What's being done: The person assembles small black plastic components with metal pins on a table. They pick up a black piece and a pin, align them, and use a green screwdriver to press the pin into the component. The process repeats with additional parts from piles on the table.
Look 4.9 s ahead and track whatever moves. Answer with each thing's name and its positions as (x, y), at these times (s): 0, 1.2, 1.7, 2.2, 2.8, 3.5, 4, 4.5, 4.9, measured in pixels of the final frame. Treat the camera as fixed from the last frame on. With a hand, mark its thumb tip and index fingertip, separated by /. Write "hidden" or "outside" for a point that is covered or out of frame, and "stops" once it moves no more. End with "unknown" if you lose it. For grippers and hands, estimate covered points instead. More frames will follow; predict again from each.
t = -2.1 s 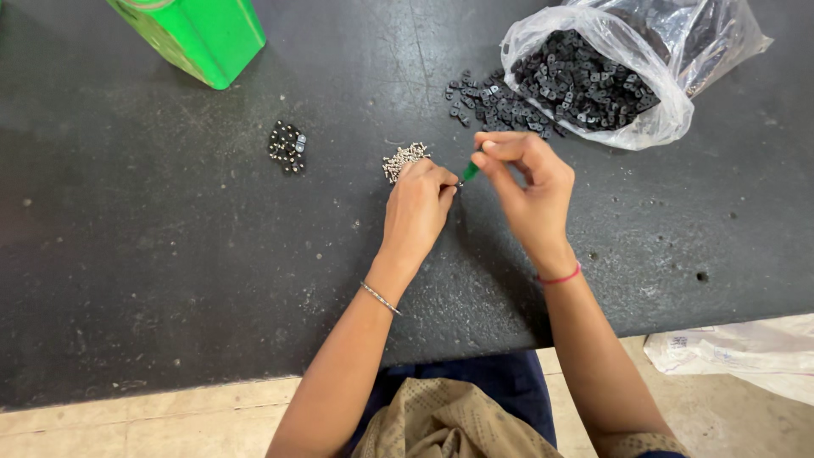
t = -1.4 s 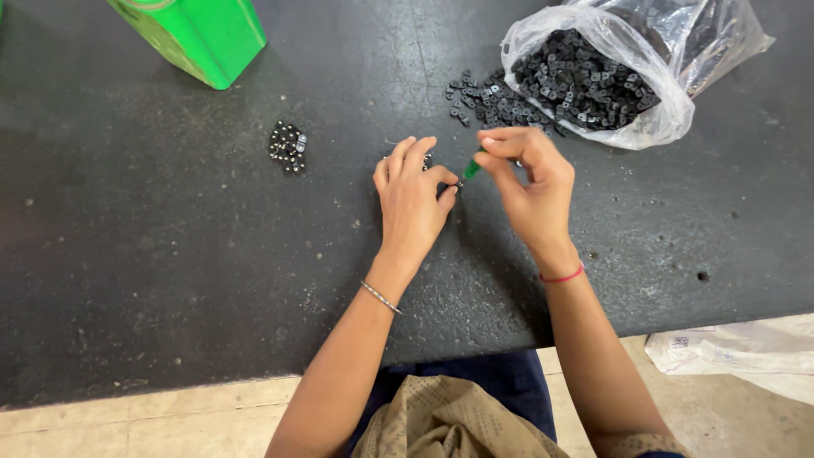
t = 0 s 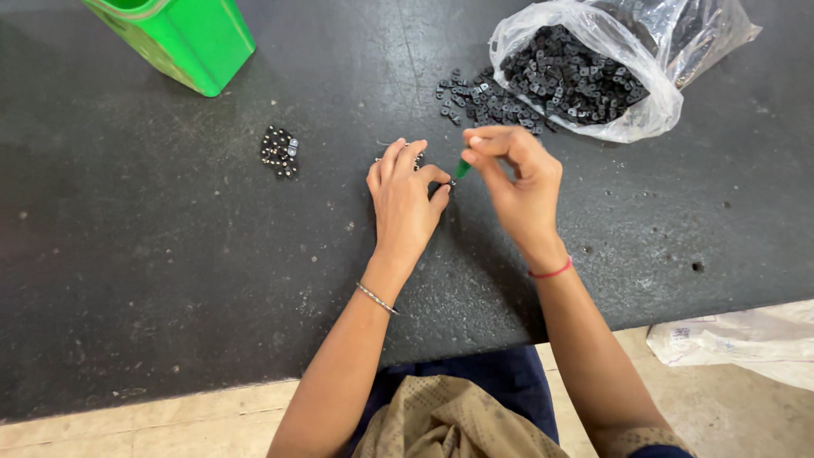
green screwdriver: (464, 167) (465, 163) (466, 156) (466, 164) (466, 158) (465, 162) (465, 161) (465, 163) (502, 157)
right hand: (467, 152)/(478, 148) (466, 143)/(480, 136) (471, 150)/(479, 139) (465, 151)/(479, 142) (471, 147)/(481, 137) (465, 149)/(476, 137) (469, 153)/(481, 146) (464, 148)/(482, 140) (517, 125)/(531, 121)

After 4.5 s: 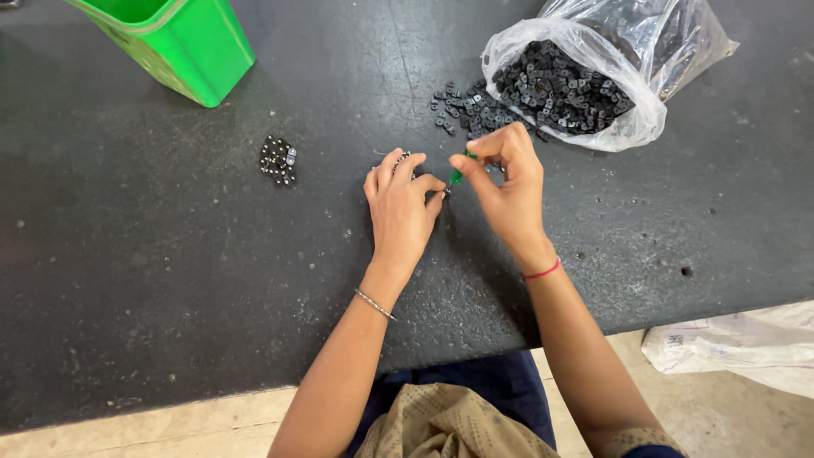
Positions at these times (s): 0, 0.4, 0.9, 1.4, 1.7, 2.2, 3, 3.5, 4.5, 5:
green screwdriver: (459, 172) (489, 168) (526, 170) (555, 172) (571, 196) stops
small black plastic component: (445, 191) (449, 189) (269, 161) hidden hidden hidden hidden hidden hidden hidden
small black plastic component: hidden hidden hidden hidden (503, 167) (501, 161) (413, 197) (486, 158) (461, 187) (455, 175)
tiny metal pin: hidden hidden hidden hidden hidden (419, 158) (395, 158) (448, 187) (450, 199) (454, 179)
left hand: (440, 197)/(437, 188) (442, 189)/(437, 182) (266, 153)/(259, 146) (268, 144)/(254, 122) (329, 140)/(318, 119) (418, 163)/(417, 148) (390, 160)/(388, 148) (437, 186)/(436, 176) (449, 200)/(443, 194) (451, 184)/(449, 165)
right hand: (458, 158)/(475, 150) (509, 136)/(522, 132) (529, 175)/(533, 161) (522, 169)/(530, 158) (504, 171)/(520, 165) (498, 165)/(504, 160) (418, 203)/(414, 192) (485, 163)/(487, 158) (468, 191)/(466, 182) (467, 182)/(468, 171)

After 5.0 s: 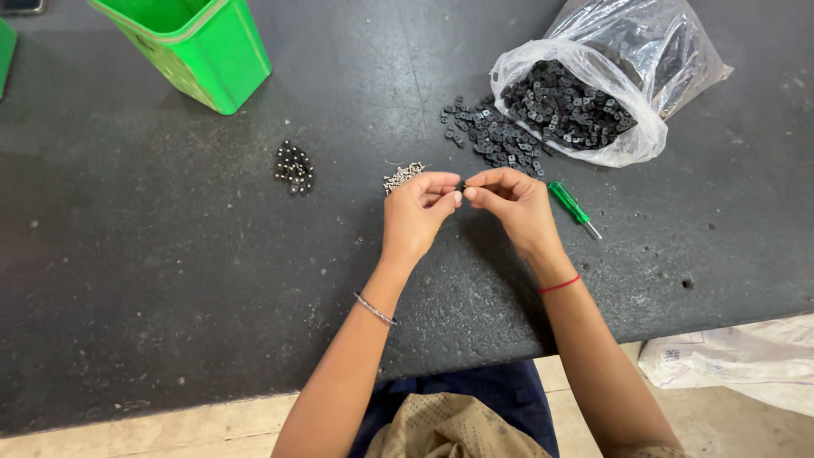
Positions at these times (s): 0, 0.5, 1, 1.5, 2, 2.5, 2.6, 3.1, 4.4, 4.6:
small black plastic component: (460, 187) (467, 190) (472, 191) (432, 144) (393, 138) (415, 153) (419, 157) (427, 160) (441, 171) (443, 165)
left hand: (457, 195)/(454, 177) (459, 194)/(458, 184) (464, 193)/(463, 182) (424, 156)/(425, 141) (386, 145)/(386, 132) (410, 160)/(413, 148) (414, 163)/(417, 153) (420, 168)/(422, 161) (434, 175)/(436, 167) (441, 176)/(441, 166)
right hand: (472, 194)/(473, 183) (475, 194)/(477, 184) (480, 196)/(478, 182) (442, 152)/(441, 138) (436, 176)/(436, 164) (444, 159)/(447, 154) (444, 160)/(447, 153) (440, 167)/(439, 157) (448, 173)/(445, 160) (450, 168)/(447, 156)

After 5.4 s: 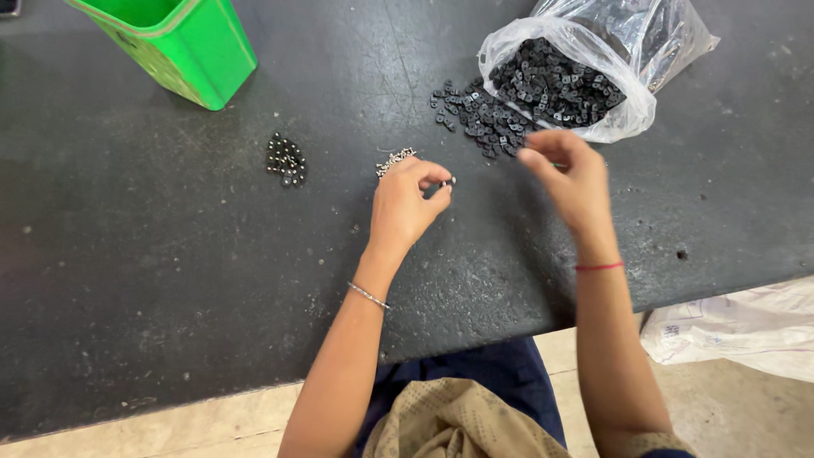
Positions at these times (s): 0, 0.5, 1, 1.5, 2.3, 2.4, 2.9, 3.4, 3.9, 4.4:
green screwdriver: (562, 181) (560, 178) (478, 154) (465, 161) (457, 164) (457, 159) (458, 172) stops
right hand: (522, 157)/(530, 142) (552, 181)/(562, 167) (472, 163)/(490, 119) (460, 169)/(473, 130) (460, 148)/(466, 139) (461, 150)/(464, 142) (454, 161)/(466, 156) (458, 162)/(466, 154) stops

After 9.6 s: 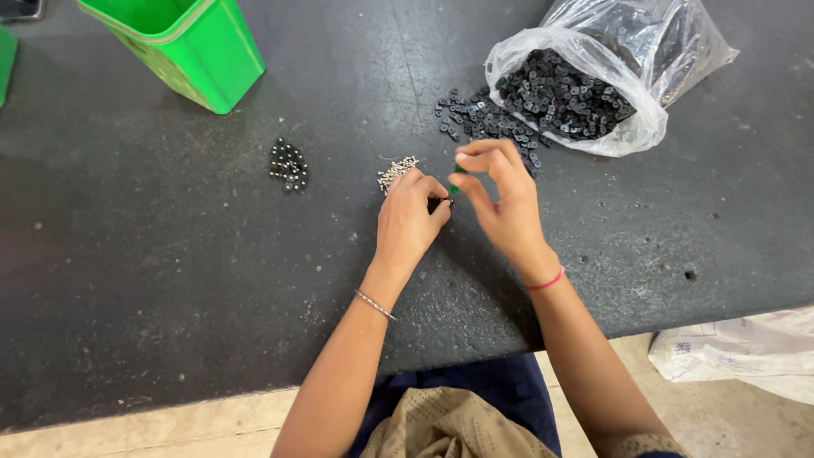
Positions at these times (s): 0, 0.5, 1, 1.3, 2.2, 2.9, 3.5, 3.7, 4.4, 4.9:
green screwdriver: (457, 182) (494, 165) (486, 171) (474, 176) (464, 179) (462, 181) (465, 179) (463, 182) (464, 181) (468, 174)
left hand: (445, 205)/(440, 198) (445, 201)/(441, 186) (455, 204)/(453, 185) (450, 209)/(440, 193) stops
right hand: (457, 176)/(468, 168) (501, 149)/(523, 144) (492, 158)/(509, 149) (477, 165)/(491, 157) (468, 168)/(475, 159) (464, 169)/(474, 162) (470, 170)/(476, 163) stops

